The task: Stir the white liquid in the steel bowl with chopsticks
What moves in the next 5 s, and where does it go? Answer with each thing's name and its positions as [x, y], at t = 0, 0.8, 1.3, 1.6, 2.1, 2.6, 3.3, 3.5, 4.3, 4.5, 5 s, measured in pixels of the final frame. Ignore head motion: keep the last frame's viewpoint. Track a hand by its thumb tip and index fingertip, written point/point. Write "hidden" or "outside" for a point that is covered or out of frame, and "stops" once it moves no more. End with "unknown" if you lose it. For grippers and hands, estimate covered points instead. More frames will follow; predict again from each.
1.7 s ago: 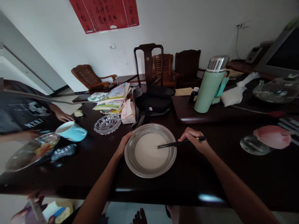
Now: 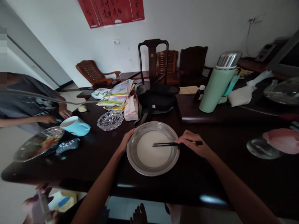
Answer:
pair of black chopsticks: [178, 144] [177, 145] [179, 143] [176, 145] [184, 143] [183, 148] [183, 146] [177, 146] [182, 144] [177, 145] [182, 144]

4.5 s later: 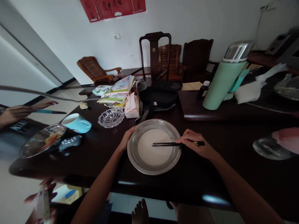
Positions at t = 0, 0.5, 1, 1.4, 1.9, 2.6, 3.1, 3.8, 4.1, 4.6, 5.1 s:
pair of black chopsticks: [178, 144] [184, 142] [179, 146] [179, 143] [186, 144] [184, 145] [180, 141] [183, 141] [180, 142] [181, 144] [181, 141]

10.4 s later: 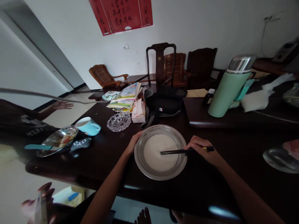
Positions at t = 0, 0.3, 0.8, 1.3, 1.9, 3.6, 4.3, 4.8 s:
pair of black chopsticks: [187, 151] [189, 148] [183, 151] [185, 149] [187, 151] [189, 149] [179, 151] [181, 150]

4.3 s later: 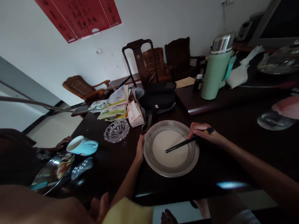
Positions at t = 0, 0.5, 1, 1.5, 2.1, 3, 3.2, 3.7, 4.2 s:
pair of black chopsticks: [190, 141] [191, 140] [192, 142] [187, 144] [191, 139] [186, 143] [196, 135] [196, 134] [195, 141]
right hand: [194, 131]/[190, 138] [195, 129]/[191, 135] [195, 131]/[191, 137] [193, 135]/[189, 140] [195, 133]/[189, 137] [190, 137]/[185, 140] [196, 128]/[191, 135] [198, 125]/[193, 133] [197, 130]/[192, 137]

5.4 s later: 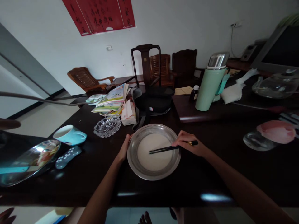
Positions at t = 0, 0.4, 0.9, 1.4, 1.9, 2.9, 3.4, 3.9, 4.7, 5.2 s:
pair of black chopsticks: [174, 147] [173, 145] [180, 142] [174, 148] [181, 142] [179, 141] [179, 145] [176, 143] [181, 143] [176, 145]
right hand: [180, 140]/[175, 144] [180, 139]/[175, 143] [182, 135]/[177, 141] [180, 139]/[175, 144] [182, 136]/[177, 142] [182, 136]/[178, 142] [182, 135]/[178, 142] [181, 137]/[177, 142] [182, 134]/[178, 142] [181, 137]/[177, 143]

